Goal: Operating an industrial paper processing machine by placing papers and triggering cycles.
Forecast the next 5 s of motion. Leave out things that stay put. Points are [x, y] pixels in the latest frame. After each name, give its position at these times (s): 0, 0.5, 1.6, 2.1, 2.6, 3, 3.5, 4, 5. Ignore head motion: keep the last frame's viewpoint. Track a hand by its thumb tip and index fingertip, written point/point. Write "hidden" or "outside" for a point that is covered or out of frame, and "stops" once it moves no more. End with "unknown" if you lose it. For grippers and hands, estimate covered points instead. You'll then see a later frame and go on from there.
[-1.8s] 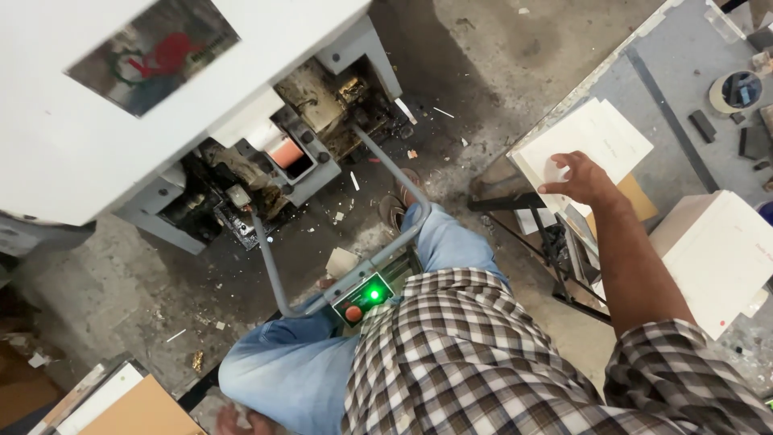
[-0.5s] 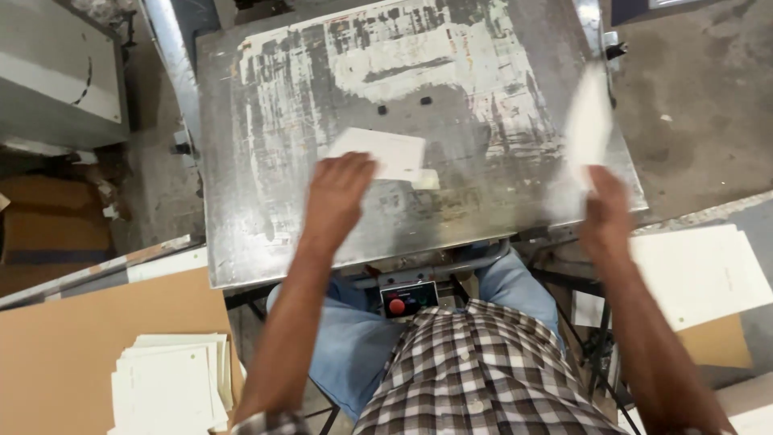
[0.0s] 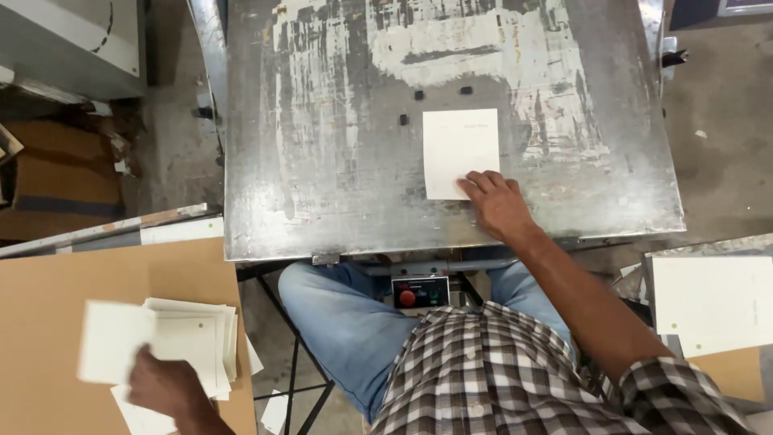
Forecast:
white paper card: [118, 343] [204, 344] [204, 344] [204, 344] [204, 344] [204, 344] [204, 344] [204, 344] hidden
white paper card: [461, 153] [442, 146] hidden hidden hidden hidden [447, 141] [437, 158] [160, 370]
white paper card: [717, 303] [717, 303] [717, 303] [717, 303] [723, 280] [719, 280] [713, 296] [701, 147] [438, 149]
left hand: [156, 360]/[154, 354] [230, 376]/[213, 361] unknown
right hand: [480, 202]/[464, 181] [466, 189]/[451, 173] [497, 162]/[511, 131] [623, 283]/[673, 265] [642, 290]/[674, 267] [646, 289]/[670, 271] [727, 309]/[724, 297] [692, 219]/[687, 206] [466, 189]/[450, 174]

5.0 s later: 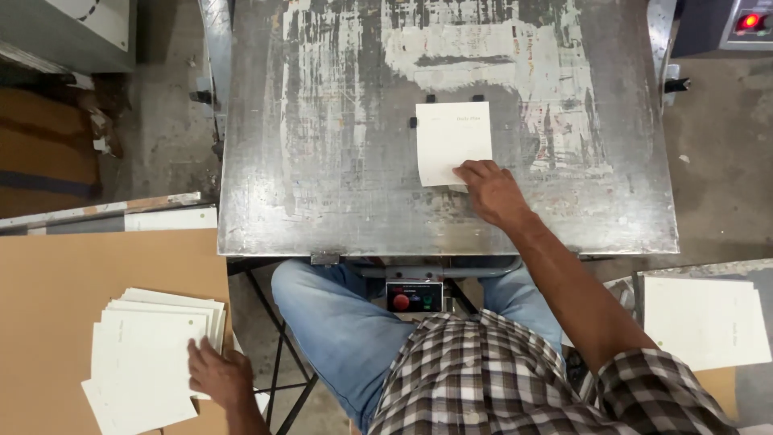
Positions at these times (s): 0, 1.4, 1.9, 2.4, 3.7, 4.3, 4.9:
white paper card: [454, 144] hidden hidden hidden [433, 163] [143, 355] [181, 340]
white paper card: [708, 323] [708, 323] [708, 323] [722, 292] [561, 153] [454, 144] [451, 151]
right hand: [474, 187]/[459, 170] [543, 213]/[548, 200] [629, 295]/[670, 287] [637, 298]/[665, 281] [560, 212]/[553, 187] [474, 193]/[458, 173] [460, 202]/[456, 173]

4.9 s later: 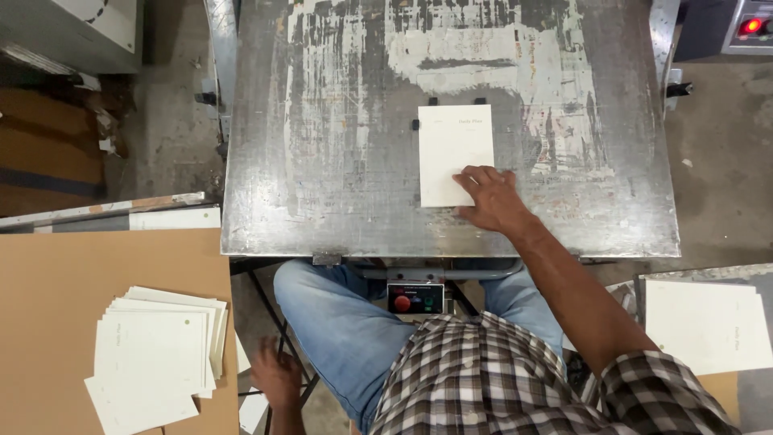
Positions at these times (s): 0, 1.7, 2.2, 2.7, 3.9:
white paper card: [457, 155] hidden hidden [485, 133] [134, 343]
white paper card: [709, 326] [726, 301] [728, 316] [721, 303] [459, 147]
right hand: [463, 205]/[460, 176] [648, 304]/[677, 289] [654, 316]/[674, 300] [740, 327]/[739, 324] [485, 193]/[468, 173]

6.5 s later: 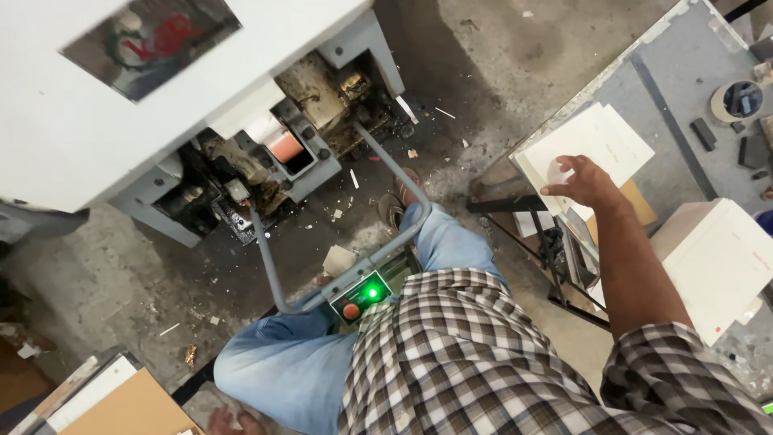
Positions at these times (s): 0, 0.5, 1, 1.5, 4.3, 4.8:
white paper card: hidden [225, 81] [273, 169] [56, 319] hidden outside
white paper card: [587, 155] [605, 162] [619, 121] [316, 173] hidden hidden
white paper card: hidden hidden [571, 189] [571, 189] [594, 153] [607, 158]
left hand: [235, 406]/[217, 404] [266, 246]/[257, 230] [307, 216]/[305, 197] [94, 374]/[90, 352] unknown
right hand: [542, 193]/[558, 160] [570, 185]/[569, 171] [622, 144]/[617, 139] [388, 192]/[360, 175] [547, 189]/[562, 162] [570, 186]/[573, 168]

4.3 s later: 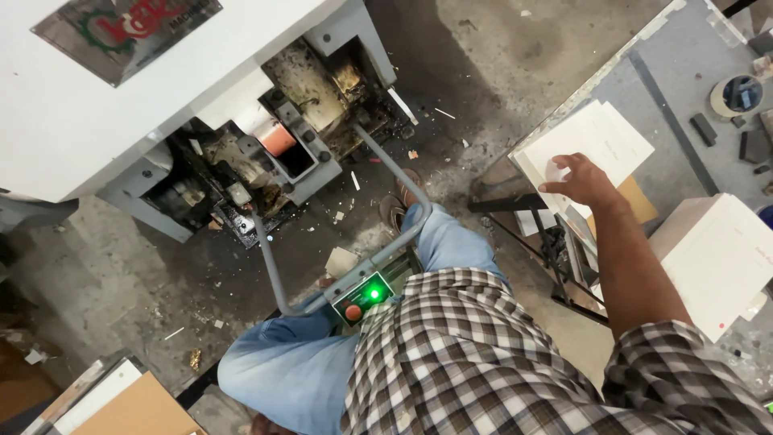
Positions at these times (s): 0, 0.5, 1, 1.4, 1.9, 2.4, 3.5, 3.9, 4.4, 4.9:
white paper card: hidden hidden [246, 191] [231, 202] outside outside outside stops
white paper card: [587, 152] [600, 156] [595, 145] [550, 92] [296, 177] [274, 176] [224, 129] hidden hidden hidden
white paper card: hidden hidden [576, 173] [576, 173] [576, 173] [576, 173] [576, 173] [576, 173] [576, 173] [574, 157]
right hand: [541, 188]/[556, 161] [565, 185]/[567, 168] [610, 162]/[609, 159] [554, 115]/[554, 127] [351, 212]/[325, 195] [327, 199]/[307, 190] [240, 154]/[235, 110] [378, 174]/[378, 154] [523, 193]/[544, 165] [530, 189]/[543, 164]

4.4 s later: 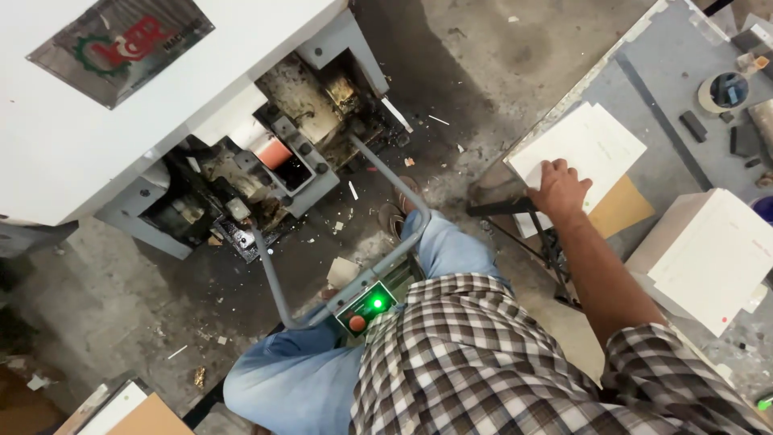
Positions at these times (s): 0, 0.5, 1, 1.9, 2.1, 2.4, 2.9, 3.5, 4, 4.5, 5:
white paper card: hidden hidden [237, 140] [90, 318] outside outside outside outside hidden hidden hidden
white paper card: [579, 156] [577, 157] [595, 155] [307, 186] [284, 196] [250, 204] [252, 201] [247, 193] hidden hidden hidden
white paper card: hidden hidden hidden [592, 171] [592, 171] [592, 171] [592, 171] [592, 171] [592, 171] [592, 154] [589, 157]
right hand: [526, 194]/[546, 166] [533, 190]/[544, 165] [578, 171]/[573, 161] [383, 198]/[353, 182] [362, 212]/[333, 199] [335, 210]/[309, 200] [332, 206]/[311, 199] [285, 211]/[284, 175] [454, 177]/[459, 155] [545, 193]/[563, 164] [546, 196]/[556, 164]

